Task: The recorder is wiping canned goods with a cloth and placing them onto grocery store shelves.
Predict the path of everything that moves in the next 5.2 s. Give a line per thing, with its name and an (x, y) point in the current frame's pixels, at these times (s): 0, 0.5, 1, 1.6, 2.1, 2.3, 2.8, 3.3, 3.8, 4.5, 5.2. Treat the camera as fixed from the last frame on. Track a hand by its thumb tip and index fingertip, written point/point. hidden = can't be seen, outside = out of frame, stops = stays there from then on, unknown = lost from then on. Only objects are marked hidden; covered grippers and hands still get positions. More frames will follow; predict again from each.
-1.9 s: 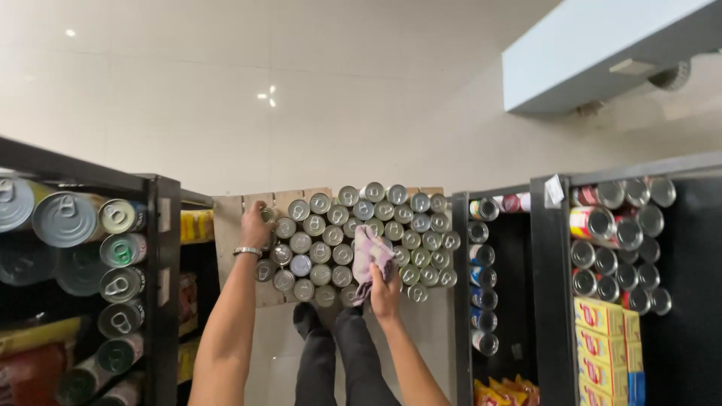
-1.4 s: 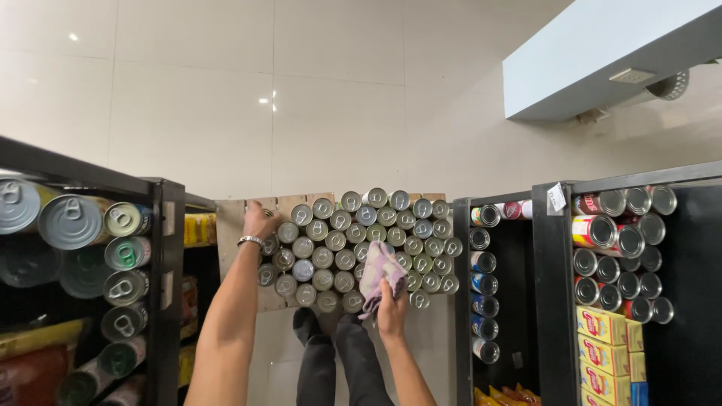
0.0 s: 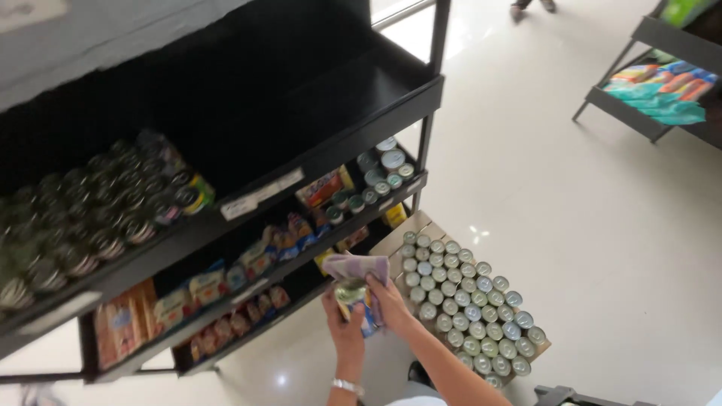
purple cleaning cloth: (361, 271) (330, 313) (367, 296) (378, 290) (333, 332) (348, 293) (378, 285) (424, 245) (402, 246) (279, 287) (206, 228)
blue and yellow tuna can: (357, 304) (307, 366) (329, 330) (364, 324) (284, 323) (309, 334) (331, 291) (378, 274) (365, 299) (206, 270) (174, 179)
left hand: (358, 304)/(345, 287) (305, 363)/(298, 328) (368, 339)/(338, 312) (381, 321)/(371, 282) (330, 331)/(295, 279) (348, 341)/(318, 288) (345, 298)/(311, 259) (403, 289)/(375, 263) (388, 303)/(349, 261) (224, 261)/(201, 244) (208, 189)/(190, 163)
right hand: (372, 283)/(369, 289) (334, 333)/(322, 323) (366, 338)/(348, 294) (399, 273)/(374, 266) (328, 362)/(317, 289) (358, 301)/(326, 256) (386, 257)/(354, 233) (442, 231)/(424, 213) (421, 232)/(396, 245) (255, 281)/(262, 248) (188, 223)/(202, 180)

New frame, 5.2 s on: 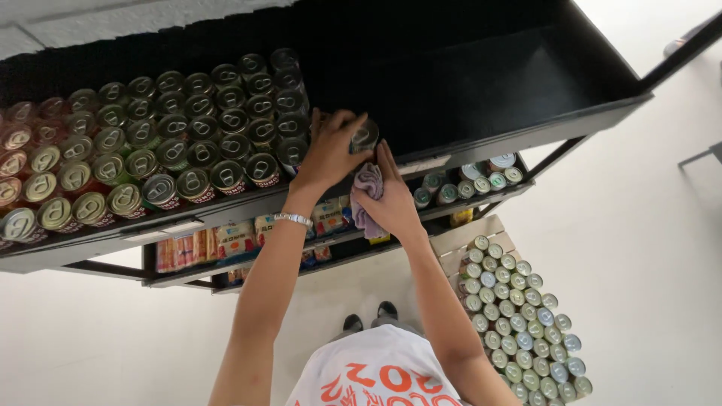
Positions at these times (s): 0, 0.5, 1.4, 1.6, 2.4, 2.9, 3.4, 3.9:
purple cleaning cloth: (368, 198) (376, 193) outside outside (529, 297) (530, 305) (641, 305) (646, 354)
blue and yellow tuna can: (362, 134) (360, 149) (460, 215) stops
green and yellow can: hidden hidden hidden hidden (481, 264) (494, 252) (566, 294) (614, 349)
left hand: (372, 151)/(367, 115) (364, 169)/(360, 133) unknown
right hand: (355, 187)/(380, 143) (358, 195)/(372, 153) outside outside (526, 304)/(540, 290) (523, 304)/(541, 298) (629, 305)/(646, 295) (664, 370)/(648, 351)

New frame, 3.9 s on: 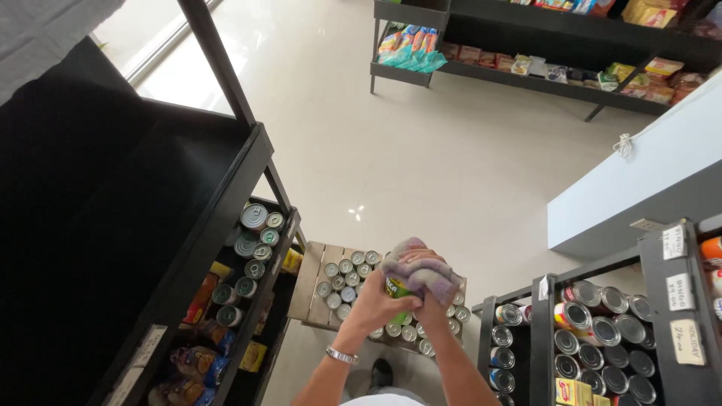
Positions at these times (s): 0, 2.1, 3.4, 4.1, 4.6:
purple cleaning cloth: (420, 271) (397, 264) (383, 264) (393, 284) (391, 283)
green and yellow can: (398, 298) (360, 261) (348, 269) (347, 291) (352, 281)
left hand: (421, 300)/(409, 271) (385, 279)/(362, 236) (377, 287)/(353, 238) (347, 304)/(352, 235) (371, 298)/(359, 251)
right hand: (435, 272)/(421, 264) (394, 283)/(392, 267) (386, 279)/(385, 248) (393, 289)/(399, 278) (390, 298)/(395, 286)

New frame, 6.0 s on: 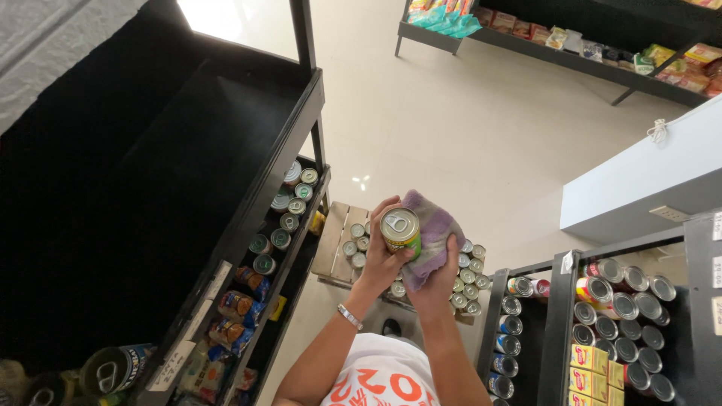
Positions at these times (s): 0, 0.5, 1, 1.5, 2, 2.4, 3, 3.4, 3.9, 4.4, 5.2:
purple cleaning cloth: (432, 235) (427, 231) (431, 246) (422, 239) (419, 242) (435, 281) (279, 352) outside outside outside (141, 396)
green and yellow can: (400, 231) (400, 238) (400, 239) (393, 248) (400, 257) (385, 322) (260, 374) outside outside outside (56, 363)
left hand: (418, 255)/(401, 204) (416, 272)/(410, 215) (415, 261)/(401, 216) (415, 270)/(399, 225) (423, 265)/(406, 231) (391, 311)/(391, 298) outside/(229, 375) outside outside outside (19, 384)/outside
right hand: (459, 230)/(431, 224) (452, 236)/(426, 224) (447, 242)/(436, 232) (452, 238)/(423, 236) (425, 261)/(426, 253) (464, 264)/(425, 278) (275, 403)/(257, 347) outside outside outside/(69, 376) (147, 396)/(104, 364)

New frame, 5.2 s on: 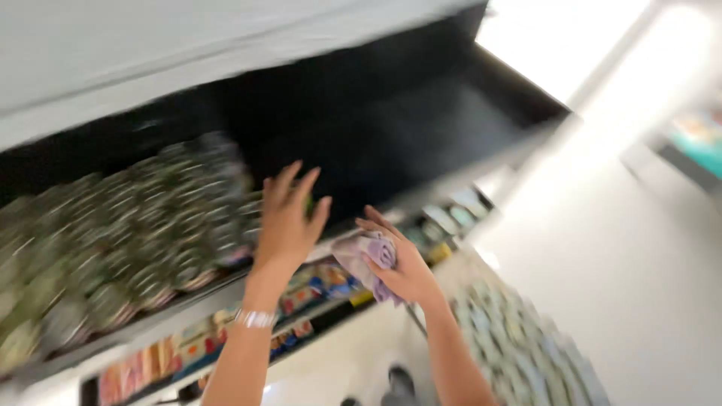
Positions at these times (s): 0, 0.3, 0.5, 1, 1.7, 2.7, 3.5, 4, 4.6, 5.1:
purple cleaning cloth: (368, 259) (511, 317) (586, 356) (638, 367) (557, 341) (531, 336) (520, 338) (529, 349) (640, 363) (673, 347)
green and yellow can: hidden hidden hidden hidden (502, 319) (501, 311) (518, 330) (529, 341) (623, 347) (648, 323)
white, pink and blue can: hidden hidden hidden hidden hidden hidden (468, 319) (507, 300) (631, 318) (638, 304)
left hand: (330, 201)/(319, 173) (471, 281)/(483, 249) (514, 294)/(525, 270) (565, 297)/(569, 276) (517, 323)/(517, 310) (515, 320)/(515, 315) (458, 328)/(478, 318) (503, 311)/(511, 289) (638, 345)/(648, 314) (662, 333)/(660, 296)
right hand: (372, 262)/(363, 225) (505, 319)/(519, 284) (581, 362)/(601, 332) (631, 371)/(651, 349) (553, 344)/(564, 329) (530, 344)/(540, 320) (516, 324)/(534, 320) (525, 336)/(548, 331) (615, 349)/(647, 331) (644, 327)/(684, 309)

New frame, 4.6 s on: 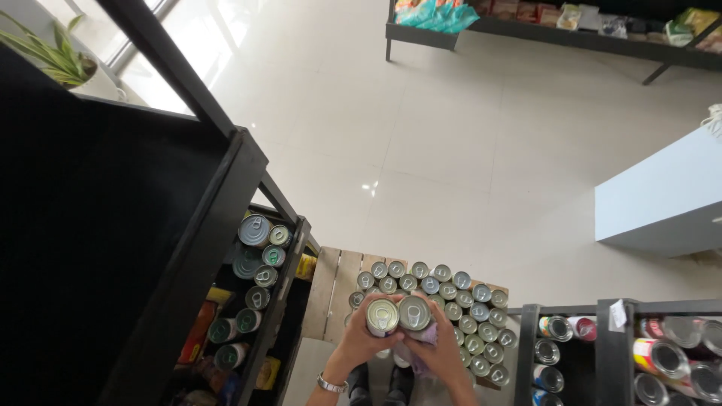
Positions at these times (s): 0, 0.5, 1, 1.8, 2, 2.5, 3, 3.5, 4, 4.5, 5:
purple cleaning cloth: (422, 338) (410, 343) (354, 370) outside outside outside outside outside outside outside outside
green and yellow can: (414, 315) (397, 310) (340, 335) outside outside outside stops
white, pink and blue can: (382, 317) (359, 331) (293, 369) outside outside outside outside outside outside outside outside
left hand: (401, 340)/(392, 301) (393, 342)/(370, 306) (334, 372)/(296, 343) outside outside outside outside outside outside outside outside
right hand: (400, 342)/(412, 299) (380, 344)/(399, 293) (333, 381)/(324, 326) outside outside outside outside outside outside outside outside

